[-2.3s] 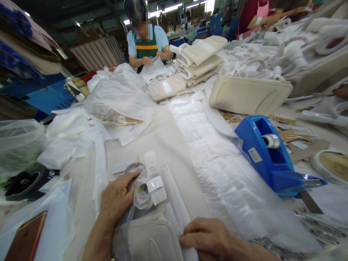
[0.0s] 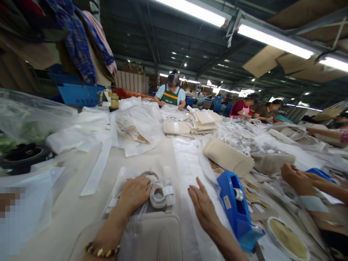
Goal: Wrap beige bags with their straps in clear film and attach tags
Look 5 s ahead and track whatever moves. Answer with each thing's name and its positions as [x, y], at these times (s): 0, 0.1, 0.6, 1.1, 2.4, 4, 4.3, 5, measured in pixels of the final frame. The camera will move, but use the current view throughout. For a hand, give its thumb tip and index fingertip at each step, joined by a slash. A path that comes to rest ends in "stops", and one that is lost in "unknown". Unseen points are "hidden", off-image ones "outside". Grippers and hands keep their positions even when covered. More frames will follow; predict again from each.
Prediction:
beige bag with coiled straps: [133, 238] [134, 238] [134, 241] hidden hidden hidden hidden [76, 258]
white foam strip: [207, 167] [205, 166] [205, 165] [49, 239] [96, 213] [113, 203] [115, 203] outside
left hand: [151, 184]/[150, 186] [152, 184]/[150, 186] [150, 179]/[153, 183] [48, 201]/[59, 193] [86, 228]/[83, 230] [110, 211]/[111, 208] [113, 212]/[115, 210] [105, 216]/[103, 218]
right hand: [189, 192]/[189, 189] [202, 183]/[203, 183] [210, 203]/[202, 191] unknown

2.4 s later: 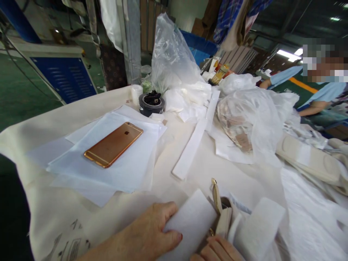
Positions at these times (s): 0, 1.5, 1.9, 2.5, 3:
white foam strip: [188, 226] [200, 220] [200, 220] outside outside
left hand: [175, 236]/[172, 236] [199, 236]/[196, 224] [200, 239]/[201, 235] [193, 238]/[191, 241] outside

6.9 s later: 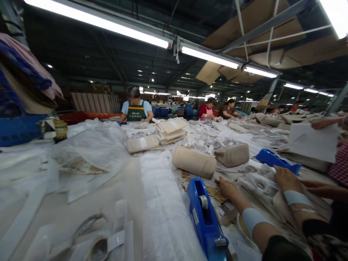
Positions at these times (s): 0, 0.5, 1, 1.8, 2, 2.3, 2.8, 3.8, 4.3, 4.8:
brown paper tag with string: hidden [231, 169] [208, 173] outside outside outside hidden hidden outside hidden
right hand: [216, 185]/[219, 182] [229, 170]/[229, 170] [204, 173]/[200, 171] outside outside outside outside unknown

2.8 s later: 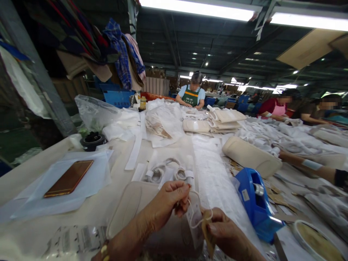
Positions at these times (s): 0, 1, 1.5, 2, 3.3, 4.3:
brown paper tag with string: [208, 231] [204, 238] [223, 241] hidden hidden hidden
left hand: [192, 185]/[184, 202] [178, 200]/[170, 196] [169, 207]/[170, 207] [196, 218]/[195, 222] [174, 165]/[178, 165] [173, 166]/[175, 166]

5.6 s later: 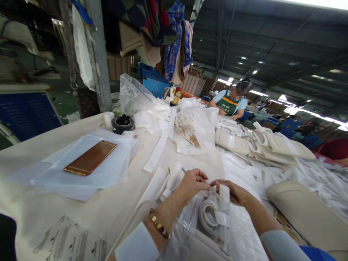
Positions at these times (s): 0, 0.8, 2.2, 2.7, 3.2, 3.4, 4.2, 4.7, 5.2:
beige bag with coiled straps: [174, 243] [174, 243] [174, 243] [174, 243] [174, 243] [174, 243] [175, 257] [170, 259] outside
brown paper tag with string: hidden hidden hidden [211, 178] [217, 171] [218, 170] [203, 190] stops
left hand: [211, 188]/[207, 179] [204, 182]/[204, 170] [203, 180]/[202, 168] [204, 171]/[202, 173] [210, 191]/[215, 190] [210, 193]/[215, 189] [199, 168]/[202, 165] [157, 228]/[152, 221] [158, 214]/[148, 205]
right hand: [215, 182]/[212, 187] [230, 171]/[218, 174] [203, 186]/[208, 180] [219, 183]/[214, 172] [218, 179]/[214, 176] [218, 178]/[213, 176] outside/[222, 243] outside [203, 252]/[186, 233]

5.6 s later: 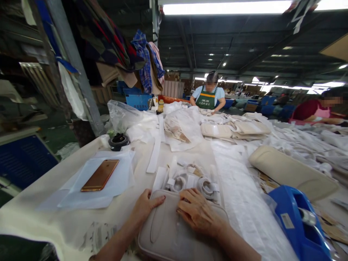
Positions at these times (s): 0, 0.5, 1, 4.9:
beige bag with coiled straps: [179, 228] [183, 230] [187, 227] [197, 220]
left hand: [165, 195]/[157, 195] [165, 194]/[156, 196] [170, 202]/[168, 194] [163, 184]/[163, 187]
right hand: [179, 211]/[182, 214] [201, 207]/[200, 195] [218, 210]/[209, 207] [237, 194]/[231, 194]

